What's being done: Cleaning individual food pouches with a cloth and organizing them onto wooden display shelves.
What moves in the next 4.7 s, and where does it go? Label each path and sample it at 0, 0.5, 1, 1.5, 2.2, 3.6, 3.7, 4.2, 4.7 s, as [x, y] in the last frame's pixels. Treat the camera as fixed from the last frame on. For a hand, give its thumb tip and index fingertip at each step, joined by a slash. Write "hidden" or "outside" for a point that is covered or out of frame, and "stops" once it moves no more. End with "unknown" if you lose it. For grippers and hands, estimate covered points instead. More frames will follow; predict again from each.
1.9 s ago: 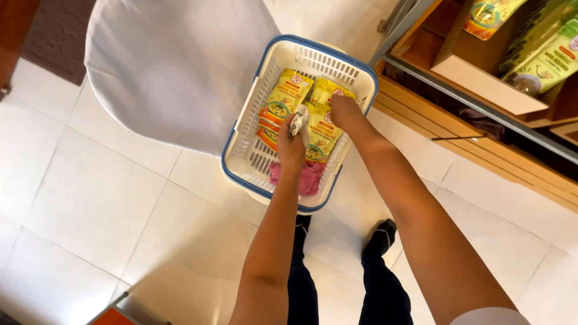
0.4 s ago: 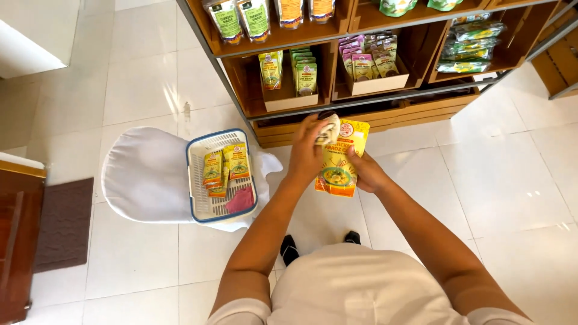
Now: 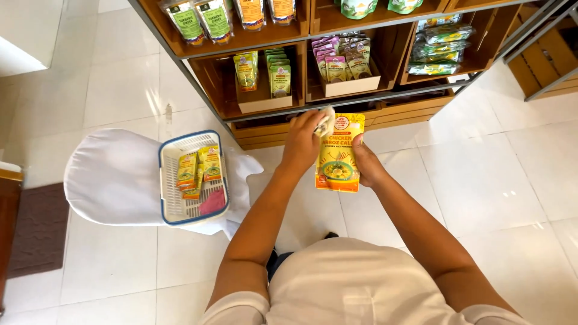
white patterned cleaning cloth: [325, 122] [361, 134] [325, 163] [297, 141] [326, 128] [307, 161] [291, 153] [254, 126] [242, 83]
yellow chicken arroz caldo pouch: [340, 153] [333, 163] [334, 139] [329, 130] [328, 152] [328, 129] [311, 126] [271, 108] [257, 68]
left hand: [315, 136]/[331, 117] [338, 136]/[364, 129] [312, 158]/[333, 157] [281, 143]/[300, 137] [308, 127]/[326, 115] [305, 164]/[303, 148] [293, 155]/[290, 143] [259, 119]/[257, 115] [243, 80]/[242, 78]
right hand: [361, 136]/[341, 139] [336, 173]/[332, 150] [374, 119]/[328, 122] [345, 123]/[338, 120] [356, 116]/[339, 119] [334, 112]/[340, 105] [312, 115]/[327, 104] [286, 111]/[286, 111] [270, 70]/[270, 69]

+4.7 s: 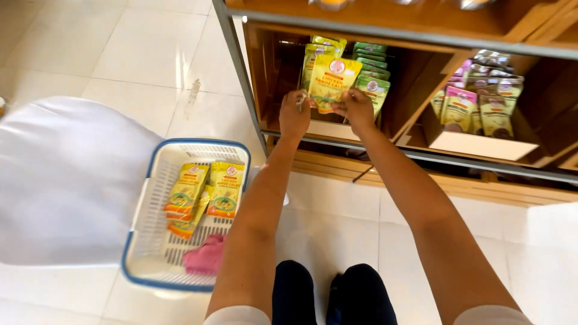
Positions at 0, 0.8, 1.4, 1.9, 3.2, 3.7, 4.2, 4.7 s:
white patterned cleaning cloth: [301, 100] hidden hidden [303, 91] [216, 198] [206, 204] [176, 204] [253, 251]
yellow chicken arroz caldo pouch: [331, 84] [317, 37] [315, 43] [309, 64] [305, 75] stops
yellow chicken arroz caldo pouch: [226, 190] [226, 190] [226, 190] [226, 190] [242, 186] [216, 187] [218, 190] [285, 270]
left hand: [304, 97]/[302, 93] [309, 75]/[306, 78] [311, 79]/[307, 82] [295, 101]/[302, 87] [212, 206]/[214, 192] [213, 206]/[206, 201] [179, 219]/[185, 192] [223, 274]/[249, 231]
right hand: [347, 92]/[346, 90] [326, 58]/[328, 53] [319, 72]/[319, 66] [316, 87]/[317, 75] [239, 194]/[249, 196] [223, 193]/[224, 199] [220, 202]/[227, 194] [295, 281]/[284, 255]

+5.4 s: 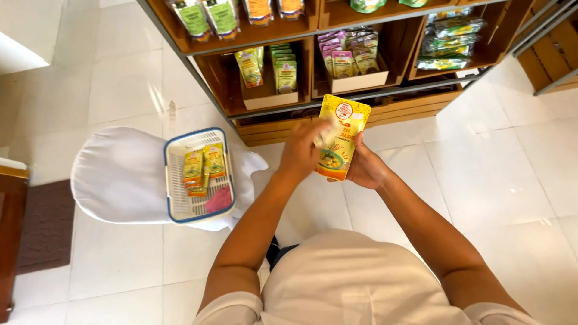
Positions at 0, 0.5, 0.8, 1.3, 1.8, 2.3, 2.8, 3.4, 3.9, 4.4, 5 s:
white patterned cleaning cloth: [326, 134] [377, 114] [356, 139] [316, 121] [305, 146] [340, 157] [348, 119] [374, 156] [375, 154] [304, 142] [251, 118]
yellow chicken arroz caldo pouch: [340, 137] [358, 151] [355, 127] [329, 126] [341, 117] [336, 122] [354, 153] [369, 135] [365, 128] [339, 118] [275, 113]
left hand: [312, 141]/[333, 121] [359, 127]/[385, 118] [341, 147]/[364, 146] [300, 134]/[323, 123] [293, 154]/[308, 153] [323, 164]/[344, 156] [331, 129]/[353, 114] [355, 158]/[377, 145] [363, 164]/[378, 149] [302, 155]/[306, 133] [259, 114]/[259, 112]
right hand: [363, 128]/[325, 139] [400, 131]/[349, 137] [398, 126]/[343, 128] [353, 120]/[318, 129] [359, 119]/[340, 118] [354, 117]/[321, 110] [376, 128]/[342, 115] [384, 125]/[353, 118] [385, 121]/[349, 120] [342, 109]/[343, 108] [286, 112]/[286, 106]

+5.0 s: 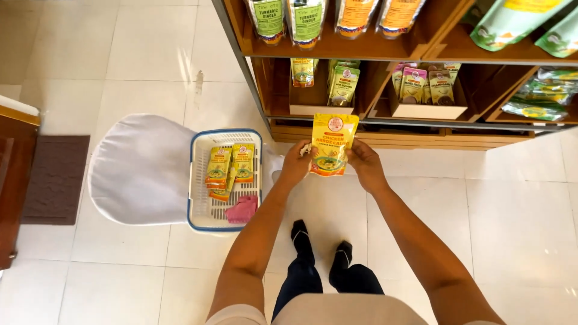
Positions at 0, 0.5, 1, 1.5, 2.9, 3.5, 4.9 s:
white patterned cleaning cloth: [306, 150] [300, 106] [293, 83] [286, 65] [249, 133] [244, 180] [251, 185]
yellow chicken arroz caldo pouch: [331, 144] [318, 95] [303, 45] [303, 38] [294, 73] stops
yellow chicken arroz caldo pouch: [243, 163] [243, 163] [243, 163] [243, 163] [243, 163] [256, 152] [262, 221]
left hand: [317, 149]/[316, 144] [301, 101]/[300, 94] [297, 71]/[296, 68] [290, 53]/[296, 50] [251, 139]/[247, 129] [242, 179]/[238, 174] [243, 195]/[251, 174]
right hand: [348, 150]/[348, 141] [330, 99]/[331, 98] [313, 53]/[313, 52] [309, 60]/[310, 56] [278, 128]/[273, 124] [262, 159]/[269, 157] [283, 213]/[284, 200]

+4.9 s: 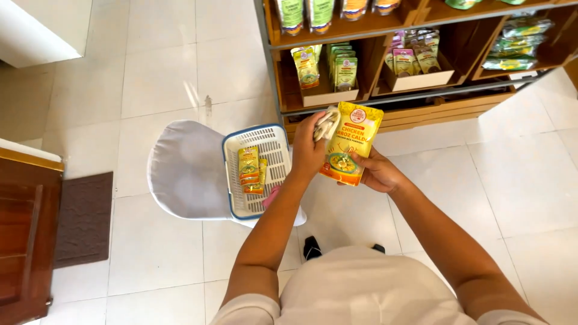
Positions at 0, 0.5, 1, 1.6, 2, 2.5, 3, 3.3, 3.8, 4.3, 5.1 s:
white patterned cleaning cloth: [326, 125] [426, 126] [514, 133] [506, 143] [459, 150] [453, 167] [473, 162] [463, 129] [436, 139] [411, 168] [353, 114]
yellow chicken arroz caldo pouch: [350, 144] [464, 149] [533, 170] [549, 162] [524, 156] [483, 134] [477, 135] [470, 163] [466, 151] [453, 127] [370, 81]
left hand: [318, 138]/[326, 112] [410, 140]/[440, 119] [488, 150]/[523, 130] [491, 159]/[516, 151] [445, 153]/[472, 148] [431, 174]/[453, 177] [450, 173]/[481, 160] [437, 144]/[471, 132] [417, 152]/[444, 136] [408, 168]/[402, 148] [347, 113]/[349, 99]
right hand: [354, 152]/[350, 143] [435, 163]/[428, 142] [478, 186]/[471, 161] [543, 143]/[468, 145] [507, 138]/[454, 146] [481, 133]/[449, 130] [479, 128]/[438, 123] [487, 127]/[435, 125] [478, 128]/[431, 121] [456, 116]/[437, 114] [373, 87]/[371, 86]

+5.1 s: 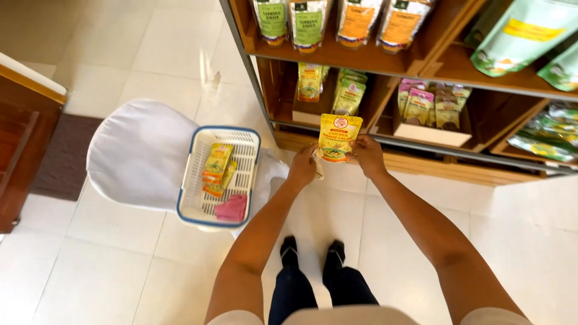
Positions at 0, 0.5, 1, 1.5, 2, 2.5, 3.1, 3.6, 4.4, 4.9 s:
white patterned cleaning cloth: [317, 164] hidden hidden hidden hidden [306, 109] [234, 172] [213, 192] [196, 179] [217, 210]
yellow chicken arroz caldo pouch: [338, 139] [320, 89] [306, 62] [312, 64] [313, 73] [307, 92] [292, 96] stops
yellow chicken arroz caldo pouch: [217, 161] [217, 161] [217, 161] [217, 161] [217, 161] [217, 161] [217, 161] [229, 167] [209, 177] [222, 194]
left hand: [311, 162]/[318, 147] [305, 111]/[311, 104] [310, 89]/[307, 87] [317, 85]/[312, 84] [311, 95]/[309, 94] [300, 112]/[303, 103] [230, 174]/[227, 169] [210, 190]/[208, 187] [196, 186]/[193, 175] [207, 218]/[220, 208]
right hand: [350, 142]/[351, 140] [332, 89]/[334, 87] [317, 75]/[318, 67] [316, 98]/[316, 96] [318, 97]/[318, 95] [312, 117]/[313, 117] [248, 163]/[246, 158] [237, 177]/[244, 175] [220, 186]/[224, 185] [234, 223]/[243, 189]

